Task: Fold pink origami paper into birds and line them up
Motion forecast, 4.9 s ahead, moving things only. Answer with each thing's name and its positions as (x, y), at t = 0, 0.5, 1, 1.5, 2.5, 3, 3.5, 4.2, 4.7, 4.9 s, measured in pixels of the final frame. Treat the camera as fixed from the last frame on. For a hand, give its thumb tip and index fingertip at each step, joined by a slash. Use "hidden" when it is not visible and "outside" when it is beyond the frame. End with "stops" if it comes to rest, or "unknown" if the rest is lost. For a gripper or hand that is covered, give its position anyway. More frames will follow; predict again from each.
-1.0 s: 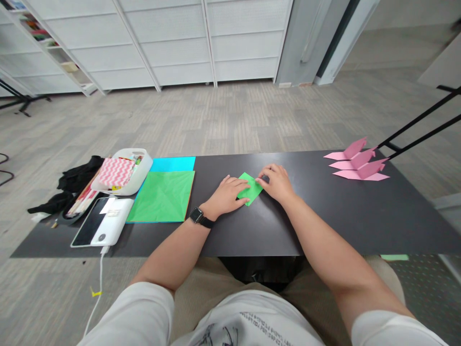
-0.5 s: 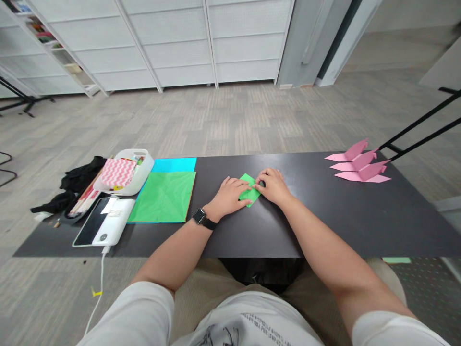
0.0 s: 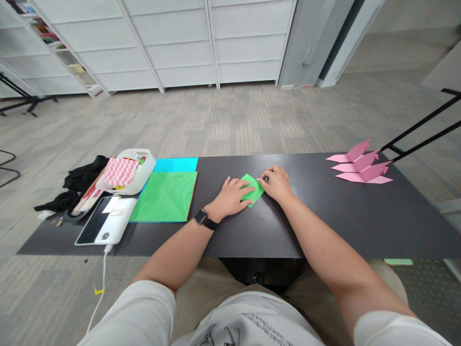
left hand: (251, 202)/(256, 191) (253, 198)/(258, 189) (253, 199)/(257, 192) (250, 208)/(252, 205) (246, 194)/(251, 186) (246, 197)/(252, 189) (243, 191)/(246, 184) (237, 186)/(244, 183) (239, 187)/(243, 188) (238, 188)/(242, 188)
right hand: (258, 179)/(261, 181) (257, 182)/(259, 182) (256, 183)/(258, 182) (256, 182)/(258, 182) (257, 182)/(258, 182) (257, 183)/(258, 182) (255, 185)/(251, 184) (259, 183)/(255, 182) (258, 186)/(253, 185) (255, 189)/(251, 186)

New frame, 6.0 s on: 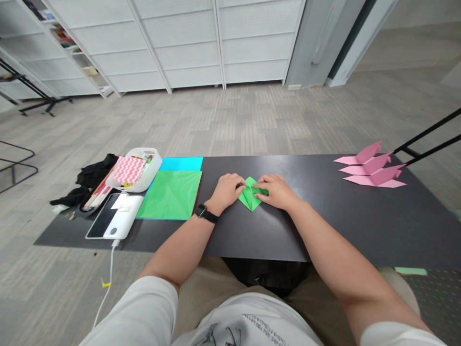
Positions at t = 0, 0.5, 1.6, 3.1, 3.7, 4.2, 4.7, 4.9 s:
left hand: (244, 187)/(245, 187) (245, 186)/(246, 187) (244, 188)/(243, 185) (247, 205)/(247, 185) (247, 197)/(246, 183) (247, 193)/(249, 190) stops
right hand: (256, 195)/(251, 189) (257, 194)/(253, 189) (254, 193)/(248, 186) (254, 191)/(249, 187) (253, 191)/(249, 187) (257, 192)/(250, 189) (259, 186)/(258, 181) (261, 186)/(259, 182)

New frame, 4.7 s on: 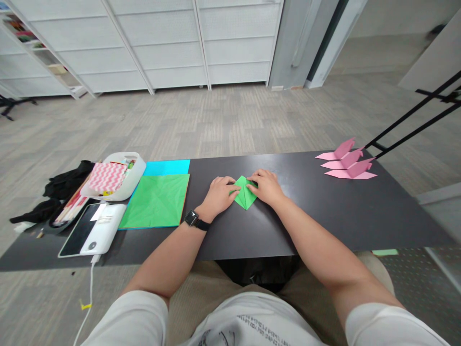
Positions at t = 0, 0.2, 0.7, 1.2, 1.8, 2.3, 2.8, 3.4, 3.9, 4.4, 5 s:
right hand: (248, 186)/(246, 181) (250, 186)/(248, 182) (248, 188)/(244, 182) (249, 187)/(244, 187) (253, 187)/(245, 189) (246, 191)/(245, 190) (247, 190)/(245, 189) (250, 185)/(248, 184) (246, 189)/(245, 188) (246, 189)/(243, 187) (247, 191)/(247, 190)

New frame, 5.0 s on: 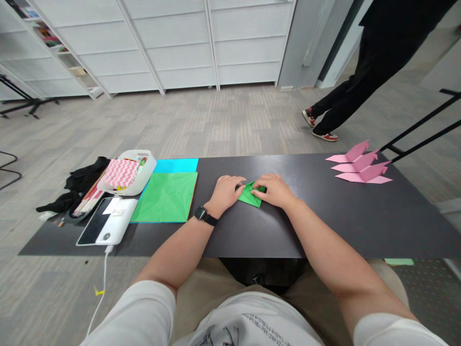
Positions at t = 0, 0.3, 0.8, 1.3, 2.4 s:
left hand: (243, 187)/(246, 182) (236, 185)/(239, 175) (241, 187)/(246, 185) stops
right hand: (253, 192)/(254, 191) (252, 194)/(250, 190) (255, 189)/(251, 187) (256, 187)/(253, 180) (263, 186)/(256, 185)

